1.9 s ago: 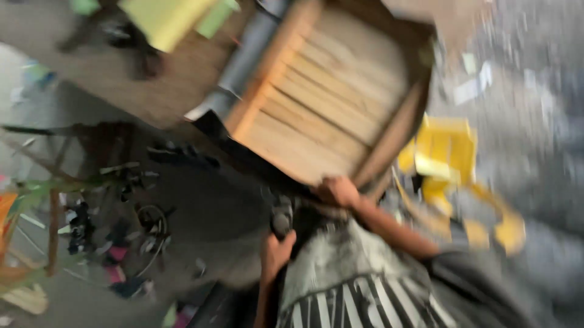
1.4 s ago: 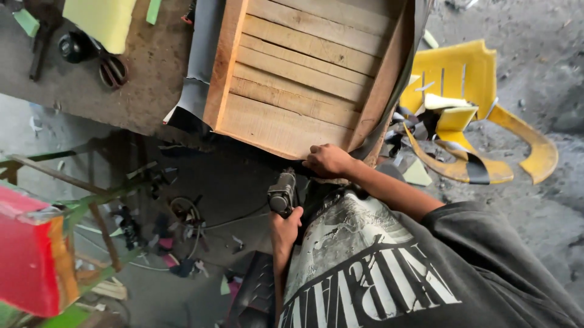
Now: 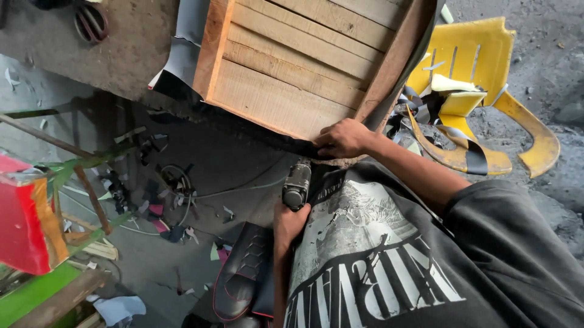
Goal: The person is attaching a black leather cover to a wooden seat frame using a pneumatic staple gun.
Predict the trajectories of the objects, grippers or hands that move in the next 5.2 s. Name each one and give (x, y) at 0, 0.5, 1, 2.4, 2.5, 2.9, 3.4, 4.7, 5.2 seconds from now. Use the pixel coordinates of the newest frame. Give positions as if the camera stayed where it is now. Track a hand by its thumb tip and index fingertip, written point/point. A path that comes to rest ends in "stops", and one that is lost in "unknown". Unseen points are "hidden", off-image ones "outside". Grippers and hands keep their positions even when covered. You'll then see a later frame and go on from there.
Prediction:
wooden seat frame with black leather cover: (303, 44) (301, 46) (303, 50) (312, 46) (320, 35) (315, 21) (306, 15) (349, 53) (377, 42)
black pneumatic staple gun: (297, 186) (308, 182) (317, 180) (273, 202) (246, 194) (168, 115) (151, 77) (143, 72) (143, 72)
left hand: (311, 205)/(303, 206) (317, 204)/(312, 204) (328, 202)/(321, 197) (290, 213)/(285, 219) (264, 200)/(265, 206) (179, 128)/(167, 127) (168, 88)/(150, 84) (264, 120)/(243, 123) (272, 0)/outside
right hand: (318, 155)/(321, 148) (319, 147)/(322, 142) (320, 147)/(320, 141) (323, 157)/(321, 140) (324, 157)/(321, 137) (329, 152)/(326, 134) (372, 110)/(382, 84) (471, 38)/(494, 10) unknown

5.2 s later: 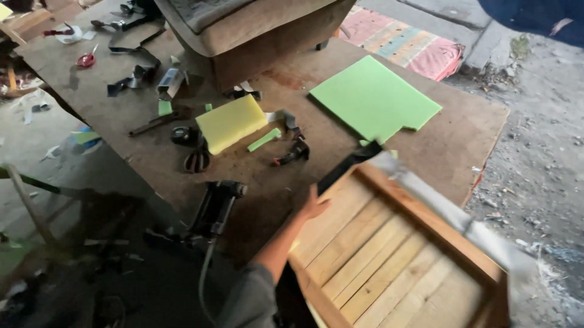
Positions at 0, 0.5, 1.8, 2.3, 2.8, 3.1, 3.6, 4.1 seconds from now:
wooden seat frame with black leather cover: (394, 260) (363, 259) (342, 208) (334, 208) (338, 218) (340, 218) (340, 219) (343, 223)
black pneumatic staple gun: (217, 210) (217, 210) (217, 210) (217, 210) (217, 210) (215, 202) (228, 286) (276, 296)
left hand: (327, 204)/(316, 190) (294, 299)/(276, 281) (295, 249)/(283, 252) (294, 240)/(283, 243) (242, 218)/(231, 209) (222, 225)/(212, 206) (237, 306)/(225, 316) outside/(277, 317)

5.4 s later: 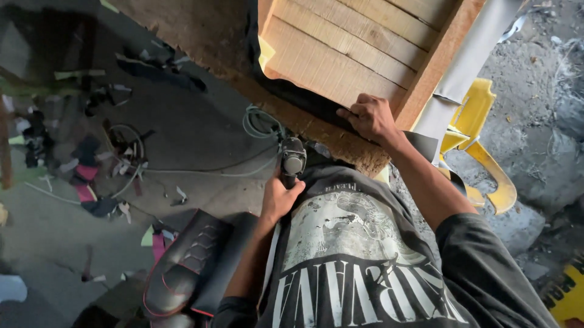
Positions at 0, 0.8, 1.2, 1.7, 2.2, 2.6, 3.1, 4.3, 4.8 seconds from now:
wooden seat frame with black leather cover: (365, 32) (376, 15) (378, 17) (382, 19) (377, 24) (372, 24) (379, 31) (368, 33) (366, 28)
black pneumatic staple gun: (291, 159) (344, 136) (358, 152) (319, 131) (330, 143) (336, 157) (340, 166) (359, 159) (361, 164)
left hand: (301, 183)/(291, 175) (347, 166)/(344, 176) (356, 176)/(352, 188) (326, 158)/(327, 170) (333, 171)/(332, 181) (343, 182)/(329, 168) (348, 189)/(333, 174) (355, 185)/(349, 179) (357, 191)/(353, 173)
right hand: (339, 113)/(360, 119) (340, 108)/(350, 112) (339, 110)/(348, 107) (320, 105)/(332, 101) (367, 137)/(375, 120) (375, 133)/(371, 118) (361, 132)/(370, 125) (364, 124)/(376, 122) (377, 130)/(390, 128)

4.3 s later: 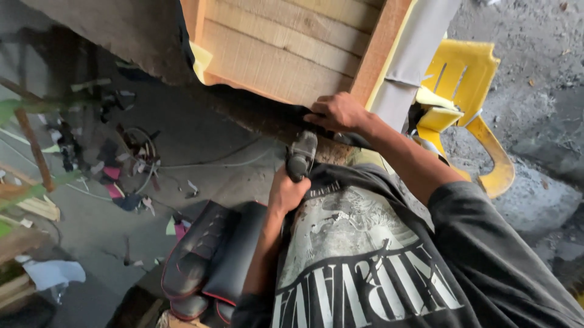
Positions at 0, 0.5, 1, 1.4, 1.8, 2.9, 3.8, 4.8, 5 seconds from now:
wooden seat frame with black leather cover: (297, 23) (292, 18) (292, 12) (295, 15) (298, 11) (253, 24) (293, 4) outside outside
black pneumatic staple gun: (301, 157) (303, 162) (321, 154) (309, 171) (267, 173) (164, 139) (183, 106) (177, 101) (171, 105)
left hand: (302, 182)/(300, 175) (304, 188)/(303, 170) (314, 180)/(316, 165) (306, 192)/(303, 175) (266, 194)/(261, 179) (173, 157)/(172, 144) (192, 132)/(191, 132) (190, 127)/(194, 125) (185, 133)/(184, 145)
right hand: (308, 119)/(323, 115) (321, 124)/(336, 120) (323, 115)/(330, 112) (317, 113)/(321, 105) (310, 122)/(317, 101) (199, 82)/(221, 85) (210, 84)/(214, 80) (204, 85)/(209, 80) (205, 84)/(214, 78)

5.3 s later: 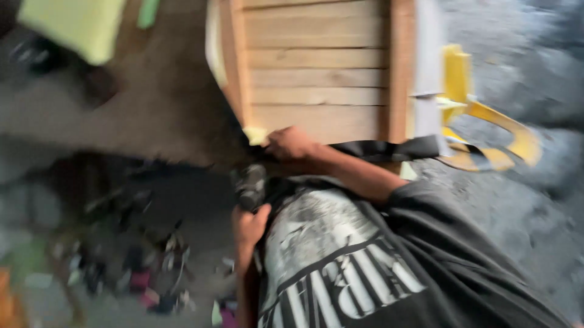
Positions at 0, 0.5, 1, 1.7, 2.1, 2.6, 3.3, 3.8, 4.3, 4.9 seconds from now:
wooden seat frame with black leather cover: (318, 59) (321, 67) (322, 64) (321, 51) (313, 39) (327, 44) (343, 65) (343, 74) (344, 74) (344, 94)
black pneumatic staple gun: (250, 188) (259, 181) (270, 180) (229, 196) (200, 174) (160, 116) (164, 120) stops
left hand: (264, 207)/(263, 203) (265, 205)/(262, 204) (272, 203)/(271, 197) (249, 219)/(246, 218) (219, 191)/(219, 199) (179, 137)/(168, 131) (205, 131)/(195, 114) (242, 80)/(230, 86) (254, 82)/(239, 88) (265, 127)/(249, 130)
right hand: (268, 150)/(274, 144) (269, 148)/(273, 144) (268, 147)/(271, 145) (256, 151)/(269, 141) (241, 151)/(260, 131) (257, 153)/(253, 119) (296, 179)/(287, 153) (338, 177)/(338, 181) (350, 177)/(343, 178) (374, 187)/(367, 188)

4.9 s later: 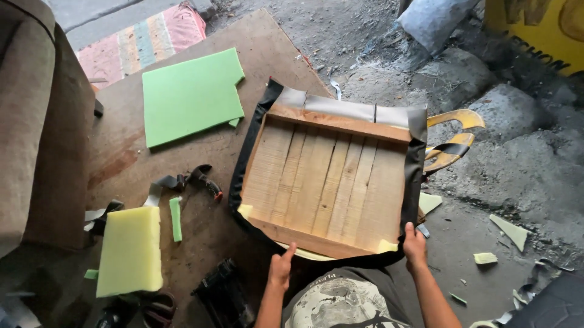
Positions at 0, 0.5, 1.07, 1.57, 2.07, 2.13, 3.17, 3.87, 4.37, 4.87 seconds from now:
wooden seat frame with black leather cover: (328, 180) (336, 179) (338, 181) (303, 189) (324, 152) (326, 145) (307, 132) (307, 125) (306, 117) (309, 119)
left hand: (296, 242)/(286, 256) (232, 208)/(229, 212) (235, 214)/(240, 220) (237, 242)/(246, 260) (240, 196)/(211, 178) (241, 186)/(211, 170) (191, 127)/(182, 113) (336, 178)/(340, 161) (275, 75)/(257, 49) (291, 77)/(264, 54)
right hand: (410, 223)/(408, 229) (418, 205)/(423, 216) (431, 216)/(430, 222) unknown

